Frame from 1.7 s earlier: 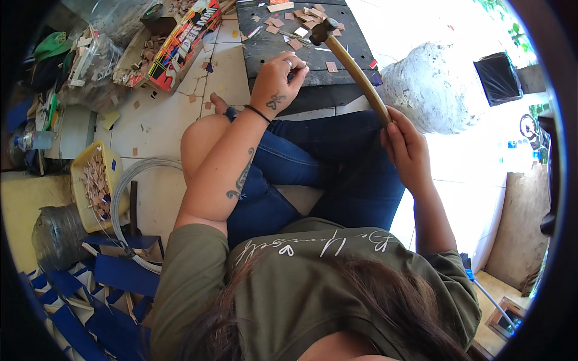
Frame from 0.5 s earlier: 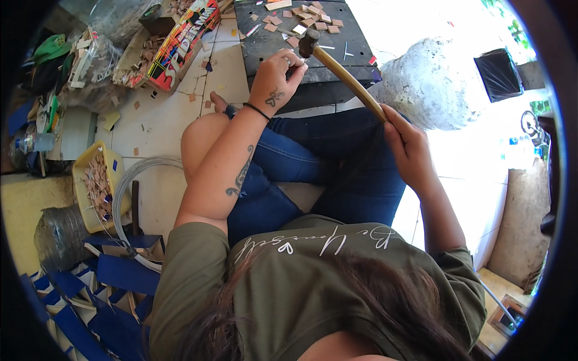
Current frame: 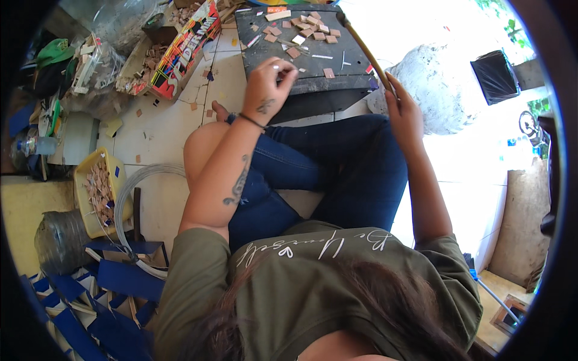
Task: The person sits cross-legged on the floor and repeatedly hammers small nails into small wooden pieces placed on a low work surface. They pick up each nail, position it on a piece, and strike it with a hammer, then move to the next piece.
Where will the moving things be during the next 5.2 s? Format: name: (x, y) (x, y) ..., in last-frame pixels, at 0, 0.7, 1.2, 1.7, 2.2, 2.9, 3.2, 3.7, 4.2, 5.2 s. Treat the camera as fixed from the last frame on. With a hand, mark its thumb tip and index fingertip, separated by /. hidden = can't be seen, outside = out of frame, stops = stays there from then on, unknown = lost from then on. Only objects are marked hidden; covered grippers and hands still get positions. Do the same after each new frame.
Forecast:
wooden-handled hammer: (365, 51) (350, 42) (350, 42) (350, 42) (350, 42) (350, 42) (350, 42) (350, 42) (350, 42) (352, 77)
small wooden piece: hidden hidden (304, 26) (314, 48) (302, 79) (303, 80) (302, 80) (303, 80) (300, 78) (298, 79)
left hand: (293, 71)/(290, 71) (90, 178)/(80, 174) (305, 33)/(301, 21) (317, 55)/(316, 48) (302, 84)/(299, 78) (304, 84)/(300, 79) (303, 84)/(299, 78) (304, 84)/(300, 79) (307, 79)/(303, 75) (308, 76)/(304, 77)
right hand: (387, 95)/(385, 78) (346, 56)/(348, 54) (339, 53)/(343, 55) (345, 60)/(343, 56) (314, 71)/(317, 68) (310, 71)/(312, 66) (311, 67)/(314, 64) (312, 69)/(313, 65) (309, 72)/(311, 67) (384, 135)/(380, 105)

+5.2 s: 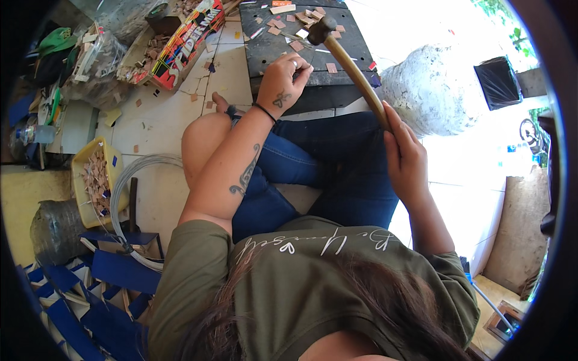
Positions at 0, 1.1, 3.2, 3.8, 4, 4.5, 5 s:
wooden-handled hammer: (355, 71) (355, 77) (368, 68) (368, 68) (368, 68) (368, 68) (367, 57)
small wooden piece: hidden hidden (301, 59) (303, 74) (303, 75) (299, 72) (298, 73)
left hand: (311, 70)/(306, 71) (310, 70)/(307, 70) (297, 59)/(297, 55) (303, 79)/(302, 75) (303, 80)/(303, 75) (310, 73)/(307, 73) (309, 71)/(306, 72)
right hand: (385, 131)/(383, 101) (382, 129)/(379, 103) (334, 49)/(333, 49) (313, 64)/(316, 62) (312, 65)/(315, 61) (311, 66)/(316, 58) (378, 81)/(380, 66)

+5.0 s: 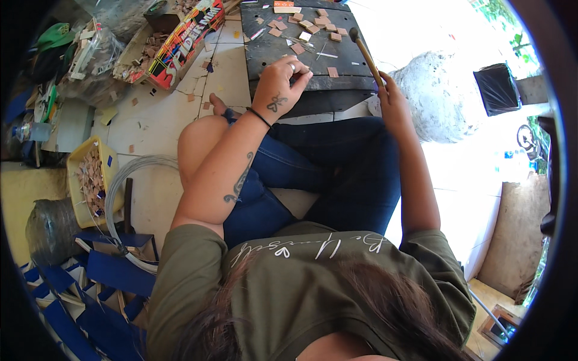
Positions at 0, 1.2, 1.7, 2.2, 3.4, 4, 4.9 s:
wooden-handled hammer: (369, 62) (345, 82) (345, 87) (365, 53) (366, 42) stops
small wooden piece: hidden hidden hidden hidden (296, 19) (300, 75) (302, 75)
left hand: (310, 75)/(306, 76) (310, 76)/(307, 76) (309, 77)/(305, 76) (121, 128)/(119, 128) (301, 24)/(298, 17) (303, 79)/(299, 72) (304, 78)/(299, 71)
right hand: (379, 86)/(381, 72) (377, 121)/(369, 88) (373, 121)/(364, 91) (366, 70)/(373, 60) (348, 54)/(344, 47) (316, 65)/(318, 60) (311, 63)/(312, 58)

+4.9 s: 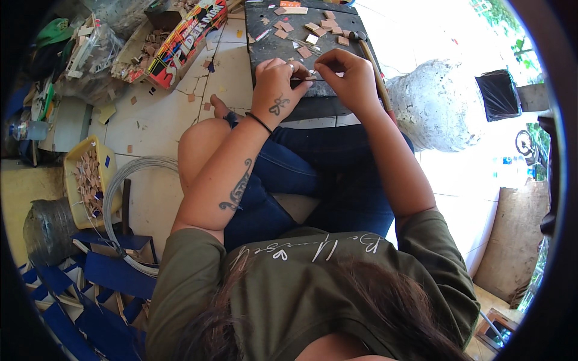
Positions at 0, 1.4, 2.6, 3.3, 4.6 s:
wooden-handled hammer: (376, 72) (367, 54) (365, 88) (363, 92) (347, 111)
left hand: (309, 83)/(305, 75) (317, 74)/(313, 72) (312, 72)/(308, 75) (313, 76)/(308, 77) (296, 90)/(296, 82)
right hand: (317, 67)/(319, 63) (353, 80)/(365, 61) (395, 147)/(393, 126) (390, 147)/(389, 126) (370, 160)/(369, 135)

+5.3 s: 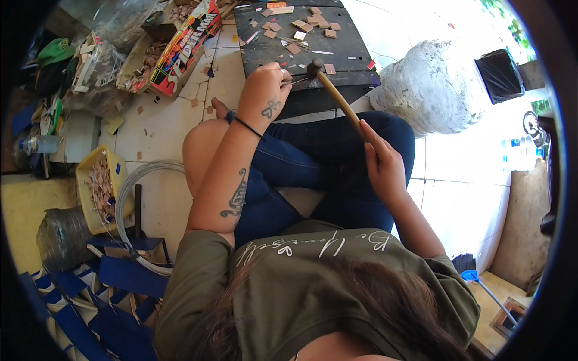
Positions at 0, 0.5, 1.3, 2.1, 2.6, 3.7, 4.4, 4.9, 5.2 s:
wooden-handled hammer: (340, 97) (368, 87) (341, 82) (352, 74) (355, 58) stops
small wooden piece: (294, 81) (295, 70) (302, 72) (302, 72) (144, 117) hidden hidden hidden hidden
small wooden piece: hidden hidden hidden hidden hidden (295, 19) (298, 65) (294, 76) (294, 76)
left hand: (289, 87)/(288, 82) (300, 75)/(299, 71) (311, 72)/(306, 73) (310, 72)/(305, 72) (150, 120)/(147, 113) (301, 25)/(295, 14) (297, 69)/(297, 59) (297, 78)/(293, 74) (298, 79)/(294, 73)
right hand: (369, 144)/(366, 120) (382, 144)/(373, 114) (379, 127)/(371, 94) (381, 123)/(377, 92) (338, 67)/(340, 48) (316, 46)/(316, 36) (331, 53)/(331, 52) (306, 65)/(309, 61) (304, 65)/(306, 61)

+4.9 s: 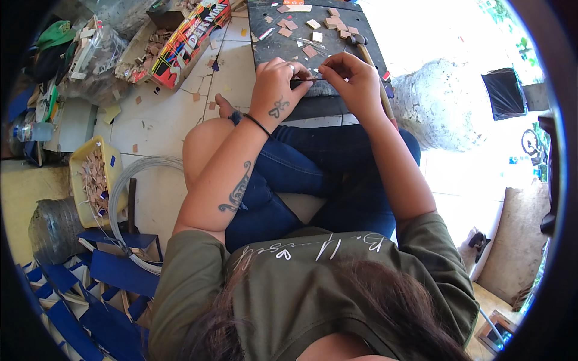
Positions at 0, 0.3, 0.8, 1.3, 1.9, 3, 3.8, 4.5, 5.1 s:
wooden-handled hammer: (373, 67) (373, 67) (373, 67) (373, 67) (373, 67) (375, 91) (359, 103) (384, 65) hidden
small wooden piece: (307, 80) (307, 80) (307, 80) (307, 79) (303, 77) (303, 77) (302, 79) (230, 71) hidden
left hand: (309, 83)/(307, 78) (311, 83)/(307, 77) (311, 83)/(307, 77) (311, 82)/(307, 77) (317, 76)/(314, 74) (316, 76)/(310, 78) (314, 74)/(310, 76) (245, 65)/(243, 64) (108, 124)/(95, 118)
right hand: (321, 70)/(324, 66) (320, 70)/(322, 66) (320, 71)/(322, 67) (320, 70)/(323, 66) (320, 70)/(325, 63) (391, 143)/(390, 116) (385, 142)/(383, 115) (391, 97)/(397, 80) (343, 43)/(345, 38)

